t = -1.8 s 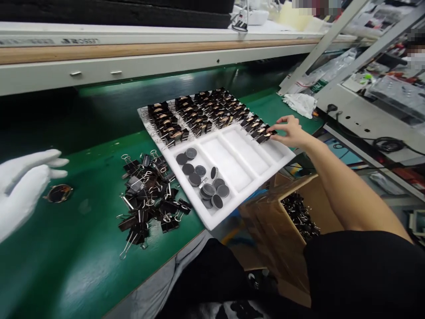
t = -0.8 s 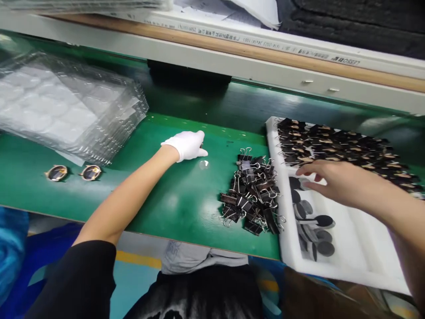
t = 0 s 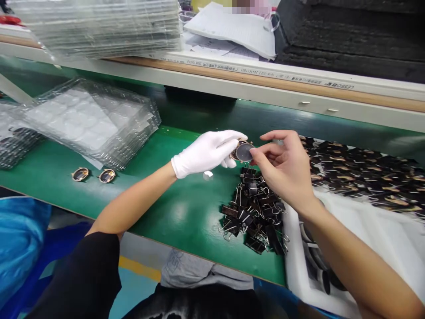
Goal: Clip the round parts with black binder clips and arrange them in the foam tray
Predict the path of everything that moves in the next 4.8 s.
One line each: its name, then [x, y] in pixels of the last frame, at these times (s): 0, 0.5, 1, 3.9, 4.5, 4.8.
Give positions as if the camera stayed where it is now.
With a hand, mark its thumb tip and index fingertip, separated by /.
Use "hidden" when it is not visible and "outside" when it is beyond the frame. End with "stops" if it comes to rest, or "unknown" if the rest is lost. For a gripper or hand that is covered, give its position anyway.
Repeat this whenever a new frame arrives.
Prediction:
rose-gold watch case: [243, 152] [249, 148] [275, 142] hidden [252, 146] [249, 147]
dark gray round pad: [244, 152] [250, 147] [274, 142] hidden [252, 146] [250, 147]
black binder clip: hidden hidden hidden [232, 172] [239, 154] [240, 153]
left hand: [242, 142]/[249, 142] [248, 153]/[248, 141] [250, 196]/[237, 191] [237, 181]/[215, 178] [236, 162]/[221, 172] [238, 161]/[223, 171]
right hand: [249, 150]/[253, 141] [253, 148]/[253, 144] [279, 140]/[278, 137] unknown

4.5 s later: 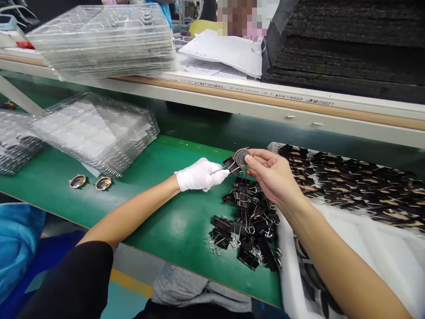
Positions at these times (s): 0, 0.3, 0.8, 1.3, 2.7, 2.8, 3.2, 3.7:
rose-gold watch case: [242, 158] [240, 159] [262, 150] [267, 147] [257, 174] [252, 176] [249, 179] [242, 172]
dark gray round pad: [242, 158] [240, 159] [262, 149] [267, 146] [257, 177] [252, 179] [249, 181] [242, 172]
black binder clip: [230, 165] [231, 164] [258, 160] [265, 160] [269, 176] [264, 176] [260, 177] [254, 175]
black binder clip: hidden hidden hidden [244, 177] [237, 176] [239, 182] [239, 183] [232, 171]
left hand: [228, 173]/[214, 182] [229, 172]/[215, 182] [240, 197]/[248, 186] [241, 176]/[241, 175] [231, 184]/[216, 182] [232, 189]/[216, 185] [232, 188]/[218, 183] [235, 161]/[235, 164]
right hand: [241, 156]/[244, 154] [239, 158]/[242, 155] [261, 141]/[258, 144] [265, 143]/[262, 144] [251, 181]/[255, 173] [248, 183]/[253, 177] [248, 183]/[250, 180] [248, 193]/[249, 147]

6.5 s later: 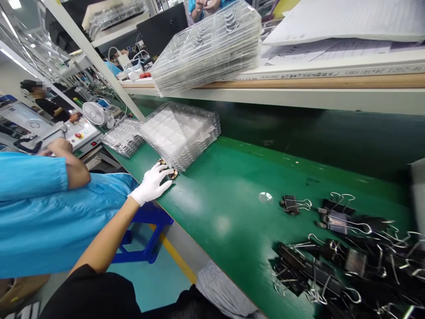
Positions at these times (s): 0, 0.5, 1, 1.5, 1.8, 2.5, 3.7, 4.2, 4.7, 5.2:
rose-gold watch case: [173, 174] [177, 181] [254, 168] [272, 173] [287, 177] [345, 194] [263, 177] [260, 183] [268, 191] [313, 181]
rose-gold watch case: [163, 163] [169, 174] [241, 158] [243, 161] stops
dark gray round pad: outside outside outside outside hidden [353, 193] [259, 174] [259, 182] [266, 190] [308, 180]
left hand: [170, 181]/[173, 171] [175, 190]/[177, 182] [253, 176]/[249, 171] [311, 205]/[305, 205] [309, 190]/[292, 195] [281, 152]/[260, 158] [255, 148]/[248, 151] [266, 156]/[256, 157] [288, 136]/[256, 143] [284, 153]/[274, 161]

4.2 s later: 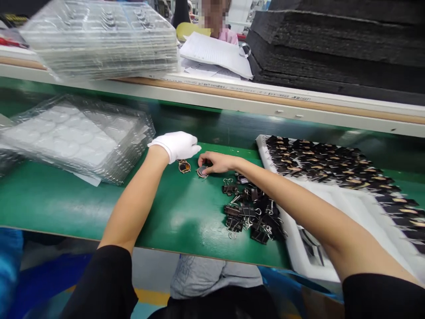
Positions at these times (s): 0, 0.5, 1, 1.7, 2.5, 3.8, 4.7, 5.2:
rose-gold watch case: [203, 172] [209, 176] [231, 159] [262, 156] [251, 164] [256, 162] [268, 147] [262, 150]
dark gray round pad: [203, 170] [209, 174] [231, 158] [263, 154] [252, 163] [256, 160] [268, 148] [262, 150]
black binder clip: hidden hidden hidden hidden [240, 153] [242, 161] [268, 138] [266, 142]
left hand: [203, 148]/[196, 151] [213, 130]/[195, 138] [213, 144]/[209, 150] [244, 180]/[229, 182] [242, 152]/[229, 160] [241, 161]/[226, 168] [218, 137]/[210, 148] [241, 171]/[238, 166]
right hand: [204, 173]/[200, 168] [208, 178]/[204, 174] [222, 163]/[226, 156] [256, 158]/[259, 151] [250, 167]/[249, 159] [250, 166]/[248, 157] [262, 149]/[258, 142] [259, 151]/[261, 145]

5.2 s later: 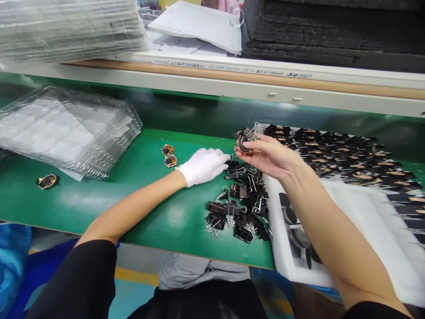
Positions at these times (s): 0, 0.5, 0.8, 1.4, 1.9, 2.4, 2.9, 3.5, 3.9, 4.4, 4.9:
rose-gold watch case: [245, 143] [245, 137] [248, 134] [221, 166] [223, 165] [233, 158] [230, 158] [231, 158] [222, 149] [280, 150] outside
dark gray round pad: [245, 143] [245, 137] [249, 133] [221, 166] [224, 166] [233, 159] [231, 159] [232, 160] [222, 149] [279, 152] outside
black binder clip: [249, 134] [253, 128] [260, 129] [231, 161] [233, 161] [241, 150] [238, 152] [242, 160] [232, 148] [296, 151] outside
black binder clip: hidden hidden [219, 177] [215, 162] [219, 163] [226, 160] [224, 159] [224, 156] [214, 150] [265, 151] outside
left hand: [226, 165]/[226, 160] [226, 172]/[244, 167] [215, 176]/[211, 177] [215, 152]/[218, 147] [220, 153]/[206, 167] [219, 148]/[201, 163] [220, 150]/[200, 164] [214, 134]/[217, 163] [214, 145]/[208, 159] [212, 145]/[218, 149] [217, 157]/[223, 157]
right hand: [240, 145]/[244, 137] [247, 135]/[250, 134] [248, 137]/[249, 132] [220, 175]/[220, 160] [223, 172]/[225, 160] [228, 161]/[232, 151] [224, 162]/[227, 154] [231, 162]/[228, 158] [250, 149]/[239, 131] [286, 161]/[279, 153] outside

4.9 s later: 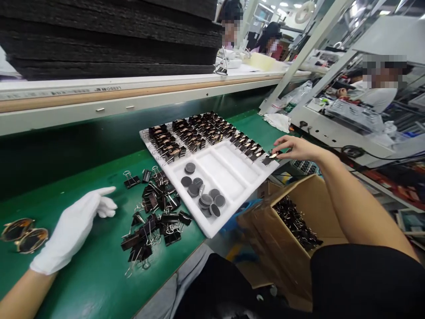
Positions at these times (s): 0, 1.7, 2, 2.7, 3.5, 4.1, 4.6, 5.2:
rose-gold watch case: [32, 240] hidden [97, 212] [104, 209] [147, 163] [130, 192] [132, 188] [140, 178]
dark gray round pad: [190, 167] [190, 167] [173, 175] [107, 205] [150, 159] [135, 188] [138, 185] [145, 175]
black binder clip: hidden hidden hidden hidden hidden [131, 193] [129, 184] [126, 185]
right hand: [271, 157]/[272, 154] [194, 167]/[192, 161] unknown

